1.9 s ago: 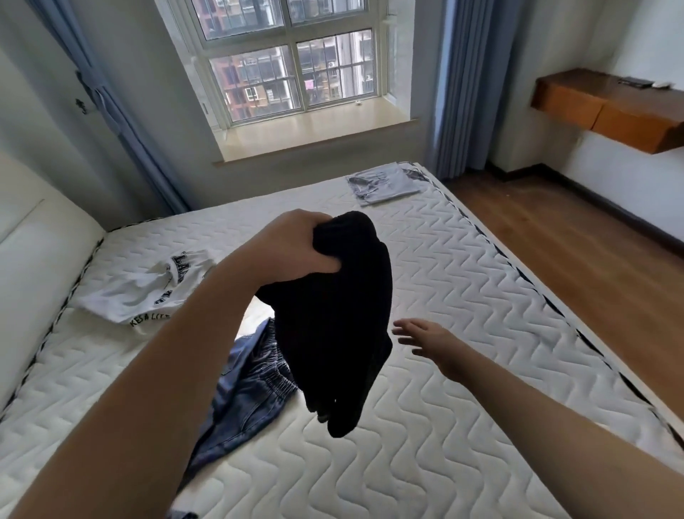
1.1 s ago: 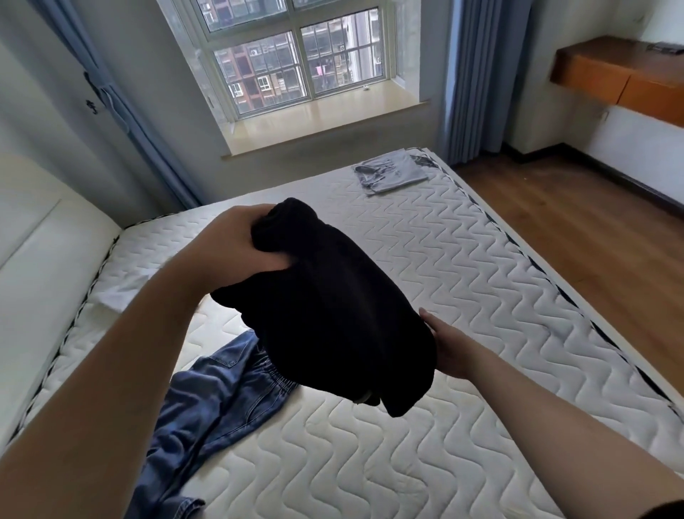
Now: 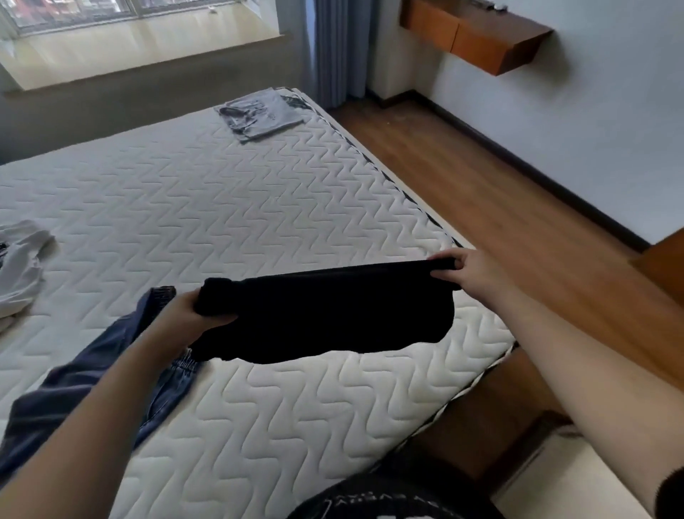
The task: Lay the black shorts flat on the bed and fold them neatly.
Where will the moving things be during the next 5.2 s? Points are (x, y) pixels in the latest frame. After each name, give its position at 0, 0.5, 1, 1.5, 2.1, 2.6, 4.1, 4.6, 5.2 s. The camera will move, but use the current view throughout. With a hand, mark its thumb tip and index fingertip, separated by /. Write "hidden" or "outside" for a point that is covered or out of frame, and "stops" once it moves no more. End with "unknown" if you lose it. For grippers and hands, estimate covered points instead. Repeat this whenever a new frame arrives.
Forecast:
black shorts: (329, 310) (402, 339) (359, 378) (284, 418) (271, 416) (289, 411) (288, 399) stops
left hand: (237, 318)/(235, 299) (341, 384)/(326, 377) (306, 450)/(292, 449) (207, 501)/(196, 507) (188, 476)/(170, 465) (272, 370)/(271, 358) (277, 347)/(275, 344) (288, 337)/(287, 337) (272, 349)/(257, 343)
right hand: (433, 278)/(428, 264) (458, 291)/(456, 286) (379, 308)/(370, 306) (285, 334)/(282, 334) (297, 336)/(289, 337) (327, 343)/(330, 333) (313, 307)/(312, 307) (316, 319)/(313, 314) (302, 329)/(300, 314)

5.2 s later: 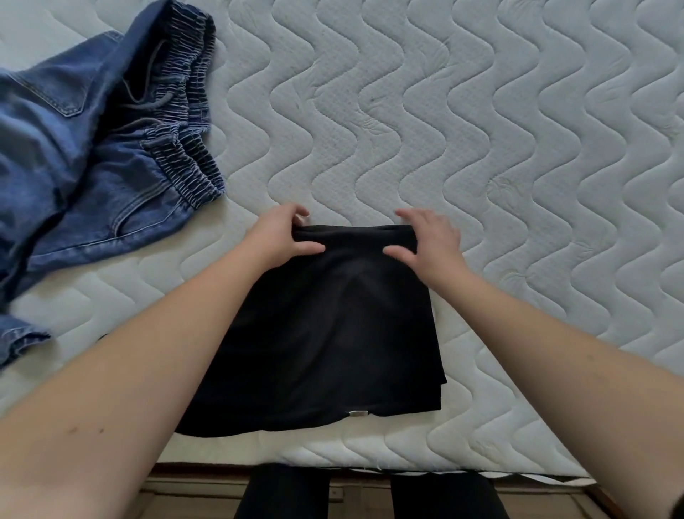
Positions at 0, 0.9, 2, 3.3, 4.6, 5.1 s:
black shorts: (305, 337) (291, 359) (261, 368) (338, 342) (452, 360) (399, 368)
left hand: (323, 247)/(306, 217) (316, 295)/(309, 287) (324, 332)/(315, 330) (410, 346)/(416, 309) (447, 329)/(451, 291) (398, 328)/(400, 289)
right hand: (386, 244)/(397, 213) (419, 271)/(404, 252) (369, 314)/(365, 288) (485, 298)/(499, 292) (543, 328)/(545, 315) (426, 328)/(431, 312)

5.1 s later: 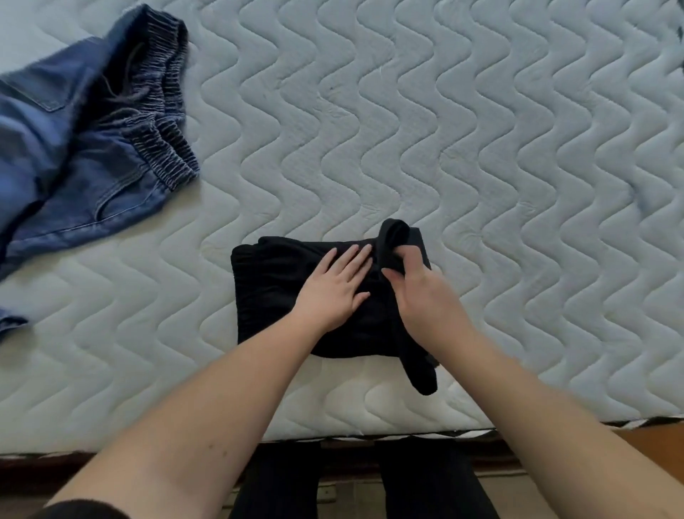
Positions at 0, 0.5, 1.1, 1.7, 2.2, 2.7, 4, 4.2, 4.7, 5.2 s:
black shorts: (369, 319) (317, 299) (322, 288) (314, 299) (316, 252) (357, 244) (361, 248) (359, 248) (364, 265) (477, 319)
left hand: (368, 289)/(369, 254) (267, 284)/(291, 268) (233, 268)/(237, 254) (271, 274)/(261, 258) (257, 263)/(255, 221) (283, 277)/(309, 265) (315, 218)/(277, 204) (323, 217)/(298, 223) (321, 257)/(311, 249) (413, 285)/(395, 258)
right hand: (386, 268)/(390, 256) (315, 263)/(320, 245) (249, 270)/(256, 250) (351, 244)/(371, 231) (393, 226)/(390, 210) (446, 291)/(435, 272) (405, 201)/(423, 211) (387, 234)/(409, 220) (416, 248)/(423, 227) (558, 297)/(581, 272)

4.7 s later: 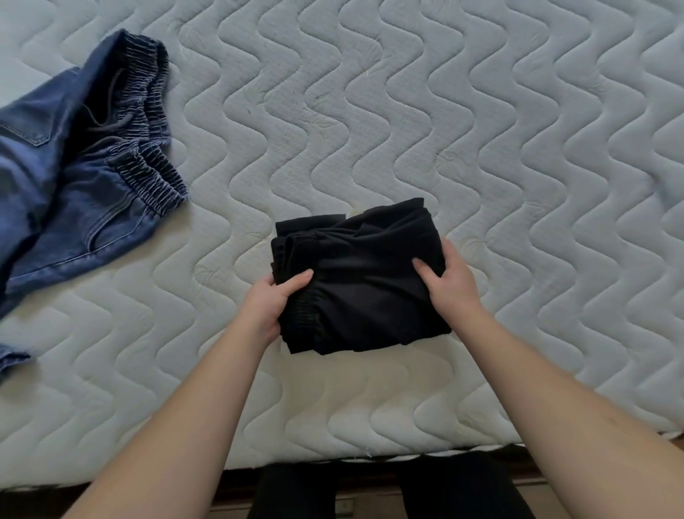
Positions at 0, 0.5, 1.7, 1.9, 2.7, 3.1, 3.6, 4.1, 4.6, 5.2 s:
black shorts: (360, 280) (477, 347) outside outside outside outside outside hidden hidden hidden
left hand: (314, 275)/(306, 267) (402, 315)/(382, 285) outside unknown
right hand: (414, 259)/(420, 237) (568, 316)/(593, 288) outside outside outside outside outside unknown

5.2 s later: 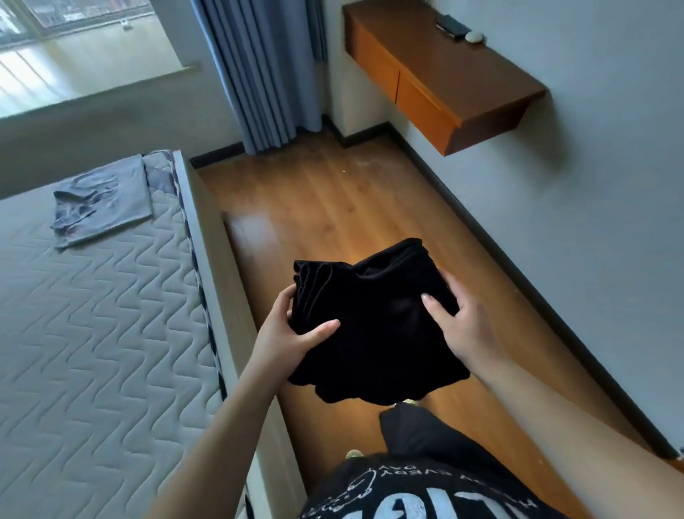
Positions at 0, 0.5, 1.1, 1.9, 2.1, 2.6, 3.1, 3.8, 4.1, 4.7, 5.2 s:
black shorts: (376, 324) (355, 182) (270, 98) (233, 29) (212, 25) (141, 22) (112, 16) (46, 18) (12, 32) outside outside
left hand: (337, 323)/(307, 282) (312, 176)/(293, 156) (230, 96)/(213, 89) (197, 23)/(185, 14) (177, 17)/(165, 17) (112, 28)/(96, 27) (88, 29)/(71, 23) (22, 25)/(2, 26) outside outside outside
right hand: (423, 295)/(430, 267) (394, 158)/(394, 143) (305, 71)/(304, 62) (258, 14)/(258, 9) (233, 11)/(231, 5) (154, 1)/outside outside (50, 3)/outside (11, 15)/(3, 15) outside outside

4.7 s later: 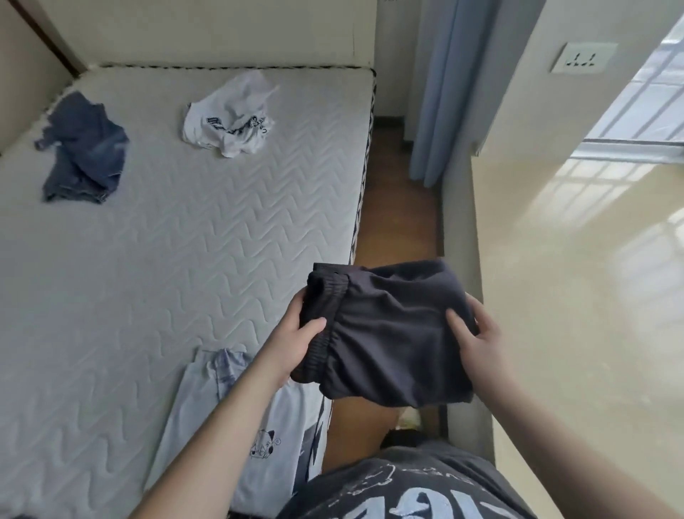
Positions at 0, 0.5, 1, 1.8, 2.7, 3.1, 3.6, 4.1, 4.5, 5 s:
black shorts: (387, 333) (310, 278) (276, 274) (280, 300) (284, 299) (286, 304) (282, 304) (283, 302) (276, 292) (276, 292)
left hand: (328, 318)/(322, 284) (255, 269)/(243, 241) (232, 262)/(226, 242) (254, 285)/(238, 278) (252, 288)/(241, 295) (250, 301)/(240, 299) (262, 259)/(255, 257) (251, 259)/(243, 261) (259, 282)/(253, 274) (230, 303)/(221, 297)
right hand: (449, 310)/(449, 291) (349, 248)/(349, 229) (306, 265)/(309, 260) (298, 275)/(315, 271) (301, 290)/(314, 295) (302, 315)/(313, 315) (302, 263)/(311, 259) (314, 261)/(316, 261) (285, 275)/(283, 266) (267, 276)/(259, 261)

